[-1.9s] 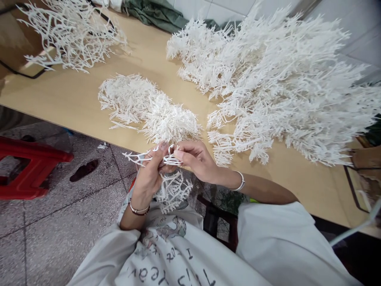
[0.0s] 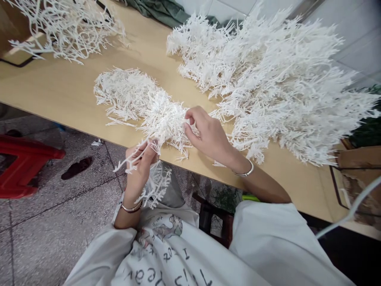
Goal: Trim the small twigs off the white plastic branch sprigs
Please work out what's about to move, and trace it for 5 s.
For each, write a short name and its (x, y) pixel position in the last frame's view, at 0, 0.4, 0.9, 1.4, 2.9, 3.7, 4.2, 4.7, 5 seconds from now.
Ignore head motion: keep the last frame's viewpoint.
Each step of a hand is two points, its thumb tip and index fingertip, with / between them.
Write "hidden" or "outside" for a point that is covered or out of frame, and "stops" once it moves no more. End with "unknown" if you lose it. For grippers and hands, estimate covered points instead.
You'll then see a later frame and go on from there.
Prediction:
white plastic branch sprig: (150, 168) (155, 171) (157, 171) (159, 171) (155, 186) (177, 212) (151, 198) (140, 206) (145, 189)
left hand: (156, 142)/(152, 158) (166, 144)/(161, 158) (171, 153)/(160, 162) (166, 150)/(165, 159) (128, 138)/(124, 152) (107, 156)/(148, 170) (150, 200)/(136, 175) (136, 186)/(143, 185) (153, 187)/(156, 185)
right hand: (183, 125)/(184, 124) (163, 169)/(177, 156) (166, 161)/(179, 164) (169, 155)/(184, 164) (162, 165)/(167, 153) (161, 166)/(169, 180) (152, 189)/(160, 196) (160, 223)/(176, 214) (161, 187)/(173, 179)

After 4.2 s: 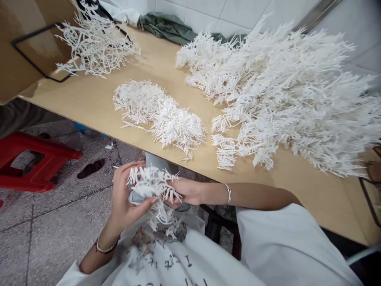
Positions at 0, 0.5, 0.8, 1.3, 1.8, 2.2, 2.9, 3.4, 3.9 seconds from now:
white plastic branch sprig: (156, 192) (146, 198) (151, 182) (161, 176) (163, 168) (153, 179) (168, 187) (164, 179) (165, 172)
left hand: (155, 193)/(143, 169) (143, 180)/(149, 180) (158, 181)/(161, 180) (166, 178)/(171, 170) (169, 160)/(166, 171) (165, 159)/(164, 172) (171, 148)/(159, 170) (170, 153)/(167, 168) (178, 154)/(169, 166)
right hand: (158, 186)/(165, 193) (163, 214)/(178, 208) (165, 178)/(176, 173) (173, 165)/(178, 173) (177, 158)/(178, 161) (172, 157)/(181, 172) (182, 157)/(192, 174) (183, 127)/(200, 139) (171, 151)/(183, 155)

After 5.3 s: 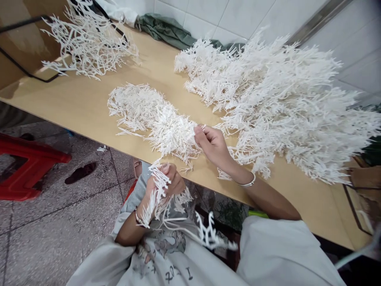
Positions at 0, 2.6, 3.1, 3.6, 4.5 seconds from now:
white plastic branch sprig: (170, 205) (162, 212) (176, 218) (174, 215) (159, 193)
left hand: (168, 160)/(162, 182) (173, 193)/(165, 206) unknown
right hand: (195, 129)/(204, 144) (181, 191)/(195, 204) (188, 180)/(204, 198) (200, 156)/(203, 177) (181, 174)/(180, 171)

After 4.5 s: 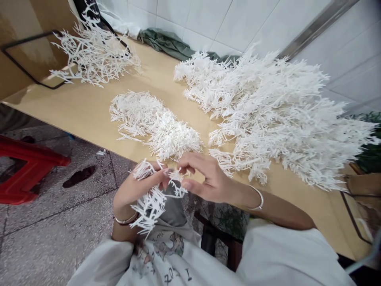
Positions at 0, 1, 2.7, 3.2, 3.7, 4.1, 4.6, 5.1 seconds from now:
white plastic branch sprig: (156, 197) (174, 219) (171, 220) (177, 201) (177, 203) (183, 218) (182, 221) (180, 203)
left hand: (169, 173)/(164, 189) (152, 177)/(151, 195) (157, 192)/(158, 203) (171, 184)/(171, 198) (174, 177)/(166, 192) (172, 180)/(163, 191) (177, 176)/(170, 188) (176, 180)/(171, 186)
right hand: (177, 178)/(177, 175) (191, 169)/(204, 185) (198, 208)/(199, 216) (179, 186)/(181, 189) (176, 188)/(183, 193) (179, 190)/(186, 197) (187, 185)/(195, 196) (184, 185)/(198, 191)

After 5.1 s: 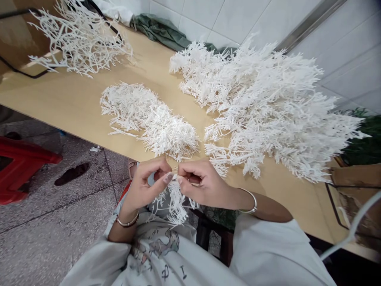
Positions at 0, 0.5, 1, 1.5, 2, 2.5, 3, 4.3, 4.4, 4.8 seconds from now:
white plastic branch sprig: (175, 199) (169, 200) (183, 212) (195, 223) (175, 182) (175, 183) (177, 184) (174, 187) (174, 187) (182, 197)
left hand: (171, 176)/(166, 181) (165, 176)/(154, 187) (161, 193)/(157, 201) (139, 194)/(158, 200) (155, 133)/(154, 132) (154, 133)/(151, 127) (178, 163)/(171, 178) (174, 157)/(171, 175) (171, 156)/(166, 174) (167, 156)/(172, 180)
right hand: (179, 181)/(193, 187) (169, 188)/(177, 195) (173, 195)/(184, 201) (185, 200)/(196, 212) (186, 148)/(187, 160) (187, 145)/(187, 157) (178, 160)/(180, 168) (169, 171)/(178, 171) (170, 168)/(177, 168) (174, 171)/(181, 177)

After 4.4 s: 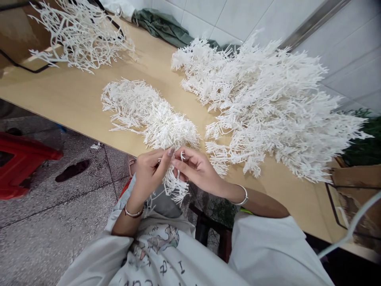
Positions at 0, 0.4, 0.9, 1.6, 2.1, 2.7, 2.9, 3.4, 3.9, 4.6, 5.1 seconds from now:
white plastic branch sprig: (174, 183) (182, 193) (192, 197) (181, 177) (180, 177) (180, 177) (181, 185) (182, 203) (180, 179) (186, 181) (180, 193)
left hand: (172, 153)/(166, 171) (168, 152)/(172, 176) (159, 144)/(157, 169) (175, 138)/(167, 137) (164, 140)/(171, 142) (176, 157)/(168, 172) (174, 159)/(169, 174) (162, 153)/(150, 171) (169, 138)/(163, 140) (181, 171)/(183, 170) (184, 178)/(176, 186)
right hand: (171, 164)/(177, 165) (174, 167)/(181, 173) (192, 164)/(193, 172) (192, 144)/(196, 153) (196, 141)/(199, 151) (179, 158)/(184, 160) (176, 161)/(178, 168) (183, 187)/(191, 191) (193, 140)/(184, 150) (188, 152)/(185, 153) (188, 163)/(176, 144)

